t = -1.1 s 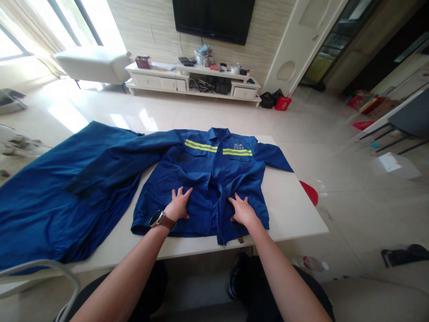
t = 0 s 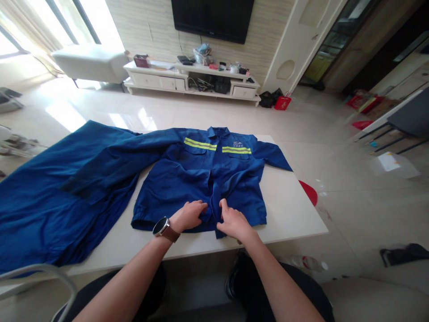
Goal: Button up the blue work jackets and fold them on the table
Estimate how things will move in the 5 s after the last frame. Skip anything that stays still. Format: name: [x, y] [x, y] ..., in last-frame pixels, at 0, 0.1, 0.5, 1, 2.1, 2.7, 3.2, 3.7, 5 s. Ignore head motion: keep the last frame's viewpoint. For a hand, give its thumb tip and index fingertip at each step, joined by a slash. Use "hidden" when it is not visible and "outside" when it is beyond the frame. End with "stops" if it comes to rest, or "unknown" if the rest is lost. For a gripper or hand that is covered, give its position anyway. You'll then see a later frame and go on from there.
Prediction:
left hand: [197, 219]/[205, 216] [199, 219]/[205, 216] [202, 205]/[202, 206] [204, 201]/[202, 202] [210, 200]/[212, 199] [212, 203]/[212, 200] [210, 207]/[214, 203] [211, 205]/[213, 206] [211, 203]/[213, 203]
right hand: [220, 224]/[219, 206] [223, 222]/[219, 205] [221, 224]/[215, 225] [222, 208]/[216, 207] [215, 202]/[215, 199] [221, 199]/[220, 200] [218, 201]/[216, 198] [213, 206]/[217, 204] [214, 205]/[214, 205]

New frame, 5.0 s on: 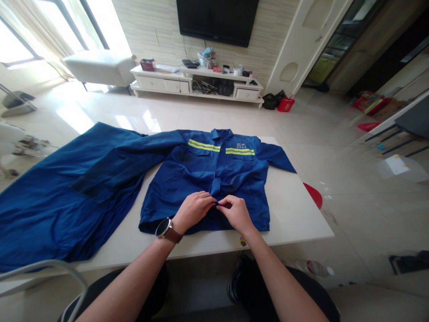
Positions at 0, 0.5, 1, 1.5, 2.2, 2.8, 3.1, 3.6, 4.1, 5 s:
left hand: [215, 204]/[216, 204] [217, 205]/[217, 207] [213, 204]/[216, 206] [215, 208]/[215, 210] [214, 211]/[214, 216] [214, 215]/[214, 221] [216, 215]/[214, 221] [217, 212]/[215, 216] [216, 208]/[218, 214] [215, 207]/[218, 213]
right hand: [217, 206]/[217, 206] [216, 207]/[218, 207] [215, 212]/[219, 211] [216, 211]/[221, 212] [217, 217]/[219, 217] [215, 222]/[218, 220] [215, 222]/[219, 219] [218, 217]/[220, 218] [215, 216]/[221, 216] [214, 216]/[218, 214]

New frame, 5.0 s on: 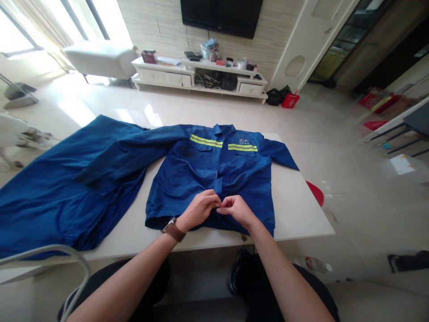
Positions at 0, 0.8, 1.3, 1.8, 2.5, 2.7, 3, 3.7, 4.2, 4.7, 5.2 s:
blue work jacket with yellow reflective stripes: [214, 173] [215, 174] [214, 176] [214, 177] [219, 178] [221, 178] [221, 178] [225, 176] stops
left hand: [217, 202]/[219, 208] [215, 217]/[218, 221] [211, 215]/[212, 217] [225, 232]/[222, 234] [234, 246]/[235, 248] [238, 254]/[241, 254] [239, 259]/[240, 257] [230, 263]/[234, 254] [226, 265]/[232, 255] [227, 265]/[234, 254] [240, 274]/[236, 263]
right hand: [215, 211]/[219, 209] [217, 209]/[215, 211] [214, 207]/[213, 210] [223, 201]/[223, 204] [228, 182]/[229, 183] [228, 172]/[229, 173] [226, 171]/[223, 172] [238, 174]/[238, 173] [247, 172]/[246, 174] [232, 176]/[234, 176] [234, 154]/[235, 153]

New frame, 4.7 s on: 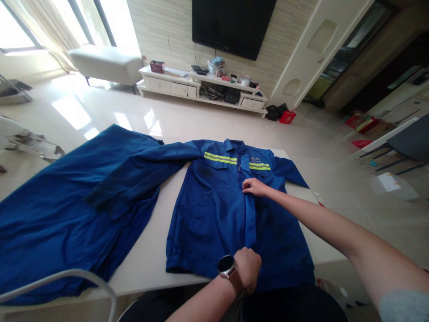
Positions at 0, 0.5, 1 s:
left hand: [247, 295]/[252, 282] [263, 307]/[257, 293] [260, 294]/[261, 284]
right hand: [242, 192]/[243, 191] [242, 168]/[243, 167] [240, 148]/[244, 148]

